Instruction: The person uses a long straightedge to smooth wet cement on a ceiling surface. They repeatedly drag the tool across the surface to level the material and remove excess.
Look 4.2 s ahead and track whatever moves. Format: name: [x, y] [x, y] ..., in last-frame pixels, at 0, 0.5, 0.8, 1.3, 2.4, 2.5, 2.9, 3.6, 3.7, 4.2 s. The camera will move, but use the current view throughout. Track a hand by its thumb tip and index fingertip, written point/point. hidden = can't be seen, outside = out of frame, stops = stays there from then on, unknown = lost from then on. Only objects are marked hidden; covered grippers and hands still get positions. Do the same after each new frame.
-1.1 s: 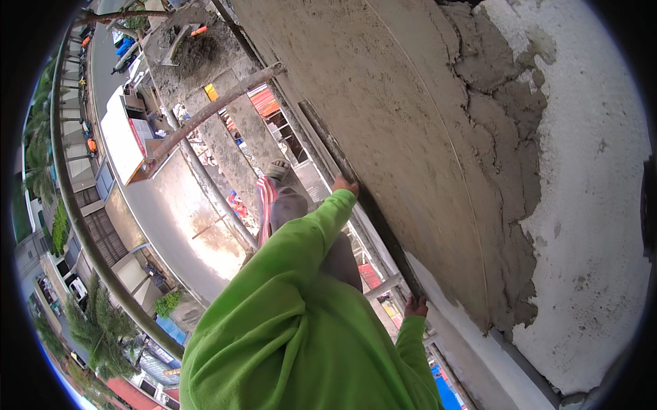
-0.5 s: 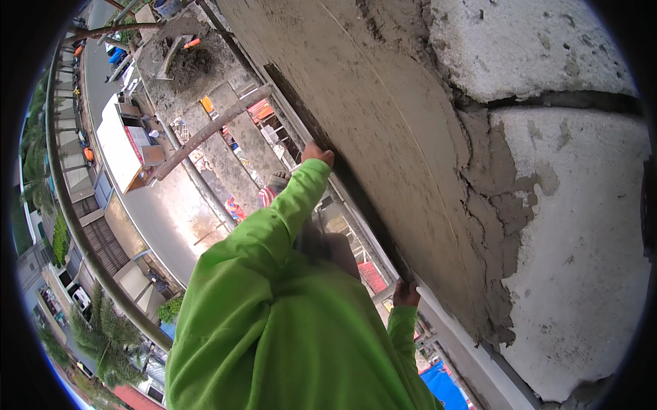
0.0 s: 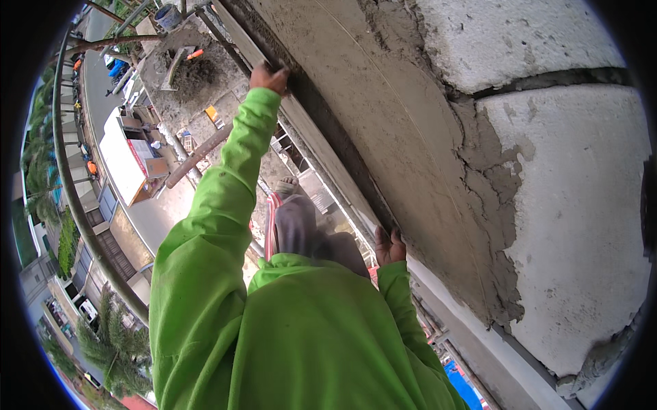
long metal straightedge: [313, 115] [367, 209] [360, 188] [327, 115] [304, 121] [305, 119] [308, 119] [255, 58] [259, 58] [294, 103]
left hand: [288, 73]/[282, 71] [355, 194]/[347, 186] [347, 175]/[336, 164] [303, 79]/[295, 65] [291, 93]/[285, 89] [292, 91]/[287, 88] [290, 88]/[289, 86] [221, 7]/[225, 7] [226, 7]/[229, 7] [261, 49]/[263, 49]
right hand: [397, 232]/[395, 225] [428, 288]/[425, 284] [421, 276]/[418, 271] [391, 229]/[391, 220] [373, 215]/[375, 211] [373, 214]/[375, 210] [377, 214]/[376, 210] [309, 128]/[306, 123] [308, 129]/[306, 125] [352, 186]/[345, 186]

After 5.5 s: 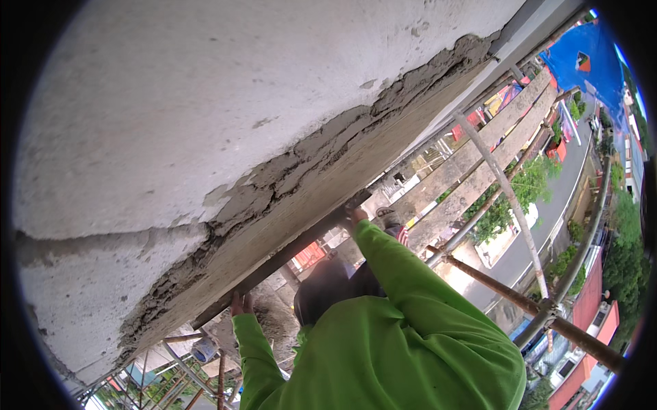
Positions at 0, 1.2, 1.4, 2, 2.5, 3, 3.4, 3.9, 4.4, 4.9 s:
long metal straightedge: [284, 255] [349, 200] [353, 196] [382, 185] [382, 174] [367, 187] [336, 208] [289, 242] [266, 282] [270, 294]
left hand: [234, 294]/[235, 291] [301, 230]/[301, 230] [305, 234]/[310, 232] [338, 214]/[342, 212] [355, 204]/[351, 203] [339, 221]/[326, 226] [278, 253]/[279, 249] [240, 283]/[238, 280] [236, 306]/[241, 304] outside
right hand: [345, 207]/[344, 208] [407, 161]/[409, 165] [413, 151]/[411, 155] [440, 160]/[447, 152] [446, 138]/[454, 128] [438, 141]/[436, 140] [410, 154]/[410, 156] [386, 176]/[381, 171] [354, 214]/[342, 208] [316, 238]/[313, 247]

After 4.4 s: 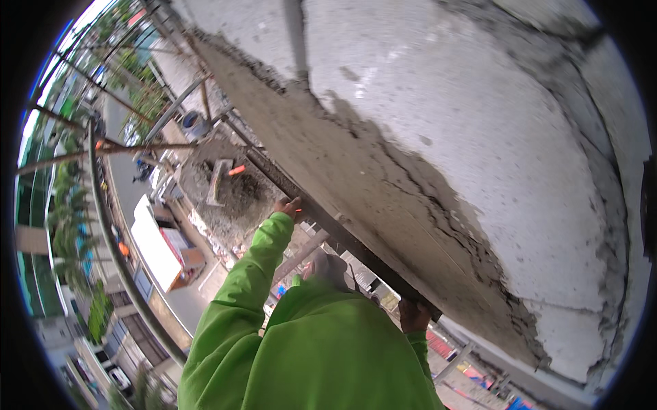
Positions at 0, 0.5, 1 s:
long metal straightedge: [338, 233] [304, 223] [291, 215]
left hand: [297, 197]/[297, 200] [130, 271]/[109, 272] [155, 300]/[145, 306]
right hand: [420, 303]/[419, 291] [382, 268]/[371, 265] [363, 248]/[353, 247]

